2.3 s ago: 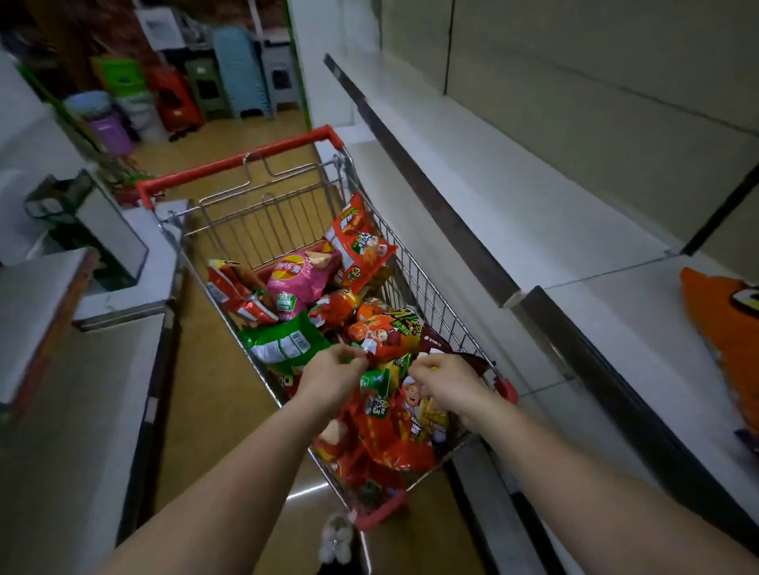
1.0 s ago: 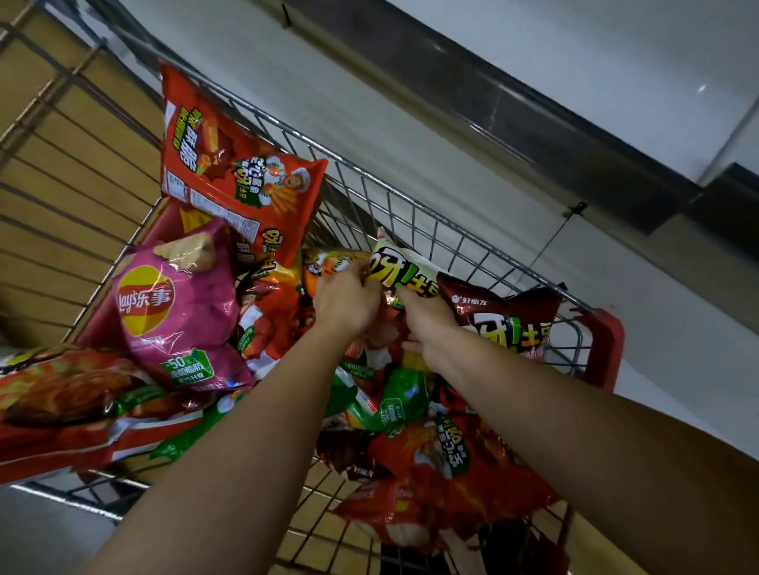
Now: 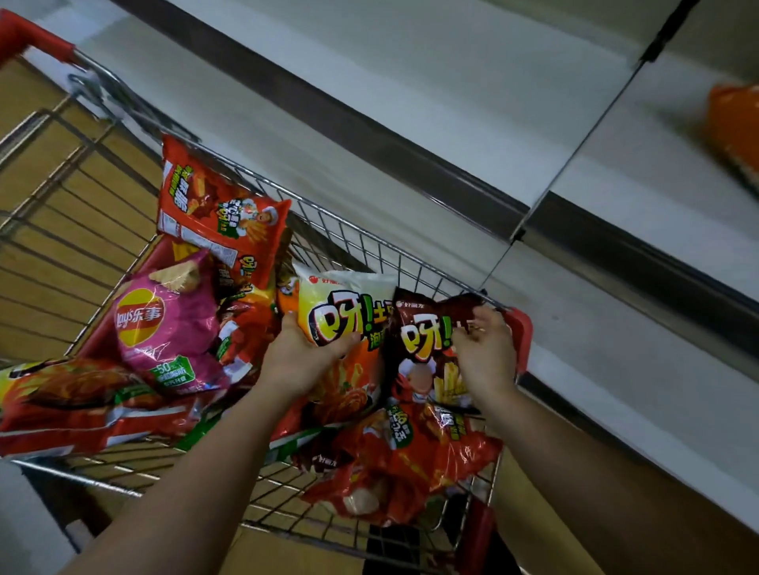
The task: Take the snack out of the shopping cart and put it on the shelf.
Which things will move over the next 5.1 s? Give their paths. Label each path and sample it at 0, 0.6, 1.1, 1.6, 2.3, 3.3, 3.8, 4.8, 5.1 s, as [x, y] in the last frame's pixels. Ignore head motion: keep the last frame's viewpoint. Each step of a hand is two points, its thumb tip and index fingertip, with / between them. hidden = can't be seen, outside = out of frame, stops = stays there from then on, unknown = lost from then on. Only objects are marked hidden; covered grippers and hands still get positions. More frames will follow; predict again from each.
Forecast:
white, yellow and orange kimchi potato stick bag: [342, 350] [358, 358] [316, 336] [173, 241] hidden hidden hidden hidden hidden
dark maroon potato stick bag: [433, 352] [437, 357] [405, 323] [325, 187] hidden hidden hidden hidden hidden
left hand: [358, 333]/[306, 312] [390, 358]/[329, 320] [348, 336]/[279, 309] [188, 236]/[44, 221] unknown
right hand: [455, 324]/[469, 305] [417, 357]/[432, 345] [380, 332]/[418, 309] [290, 206]/[356, 162] unknown

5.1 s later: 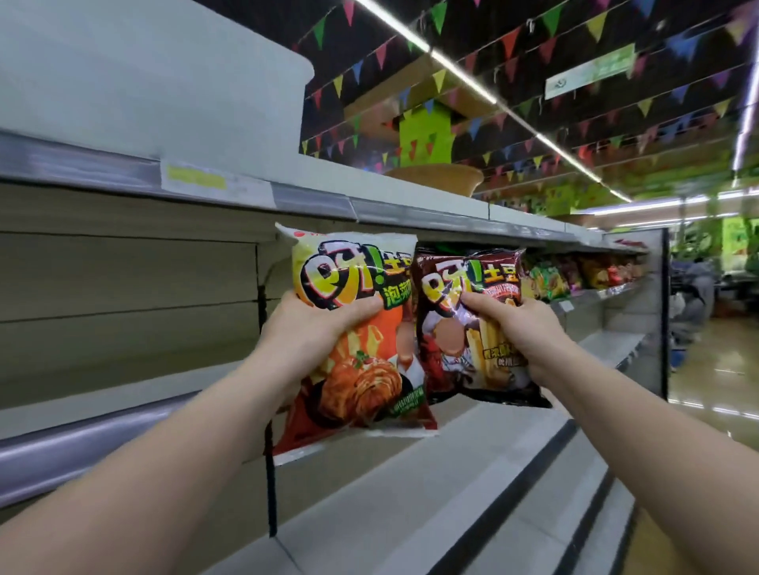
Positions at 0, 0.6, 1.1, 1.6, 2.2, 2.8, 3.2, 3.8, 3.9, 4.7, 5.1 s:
white, yellow and orange kimchi potato stick bag: [353, 341] [413, 311] [454, 304] [435, 299] [368, 292] [340, 290] [345, 290] [384, 287] [384, 287] hidden hidden
dark maroon potato stick bag: [474, 328] [443, 288] [428, 292] [438, 288] [444, 285] [444, 285] [444, 285] [444, 285] [444, 285] hidden hidden
left hand: [395, 302]/[361, 298] [420, 277]/[403, 293] [446, 277]/[412, 295] [434, 268]/[405, 287] [366, 271]/[357, 284] [332, 287]/[333, 286] [336, 278]/[319, 279] [280, 308]/[279, 300] [252, 318]/[251, 310] unknown
right hand: [453, 289]/[481, 301] [436, 257]/[443, 276] [427, 268]/[426, 282] [435, 263]/[434, 250] [366, 279]/[364, 272] [337, 282]/[344, 270] [344, 284]/[347, 272] [326, 307]/[310, 296] [309, 317]/[291, 302] unknown

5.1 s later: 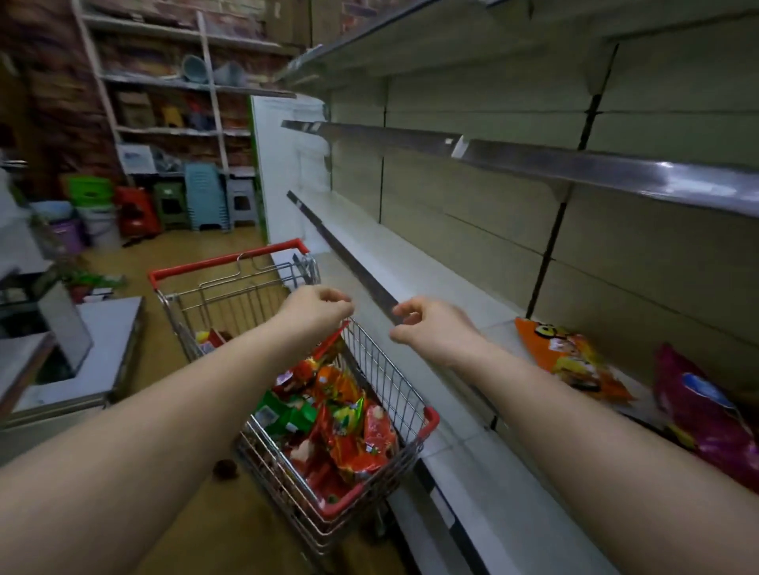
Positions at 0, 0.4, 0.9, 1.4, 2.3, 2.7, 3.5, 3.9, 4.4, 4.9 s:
red tomato potato stick bag: [350, 448] [350, 448] [339, 442] [343, 443] [322, 393] [294, 408] [294, 401] [304, 398] [299, 387] [293, 321]
green Lay's chip bag: [304, 415] [304, 415] [304, 415] [304, 415] [328, 424] [339, 428] [347, 407] [357, 397] [351, 382] [346, 319]
left hand: [355, 301]/[356, 298] [325, 367]/[324, 367] [329, 422]/[322, 427] [331, 428]/[328, 419] [325, 386]/[313, 392] [300, 397]/[277, 408] [299, 395]/[273, 402] [310, 393]/[283, 400] [308, 381]/[279, 386] [303, 323]/[270, 326]
right hand: [387, 326]/[387, 308] [343, 368]/[344, 359] [335, 435]/[341, 424] [342, 440]/[351, 430] [345, 368]/[339, 383] [323, 411]/[324, 404] [349, 407]/[356, 407] [365, 398]/[366, 397] [360, 385]/[358, 385] [355, 323]/[353, 323]

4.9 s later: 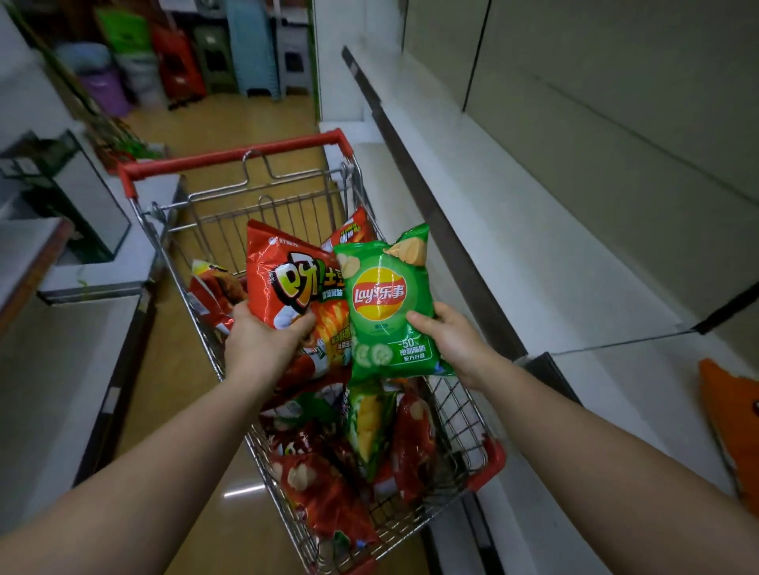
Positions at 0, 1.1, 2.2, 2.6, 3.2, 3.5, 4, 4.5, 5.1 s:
red tomato potato stick bag: [299, 302] outside hidden hidden hidden hidden hidden hidden hidden
left hand: [314, 310]/[264, 299] outside unknown
right hand: [404, 316]/[401, 309] outside unknown

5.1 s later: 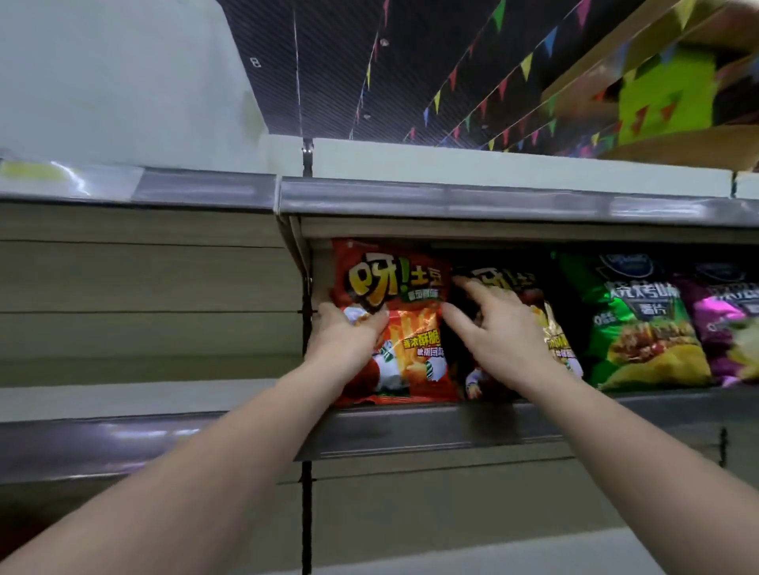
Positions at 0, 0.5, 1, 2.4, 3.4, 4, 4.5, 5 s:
left hand: [384, 305]/[339, 308] [390, 308]/[339, 319] [284, 316]/[257, 302] unknown
right hand: [443, 301]/[451, 273] [425, 315]/[451, 301] [340, 332]/[340, 301] unknown

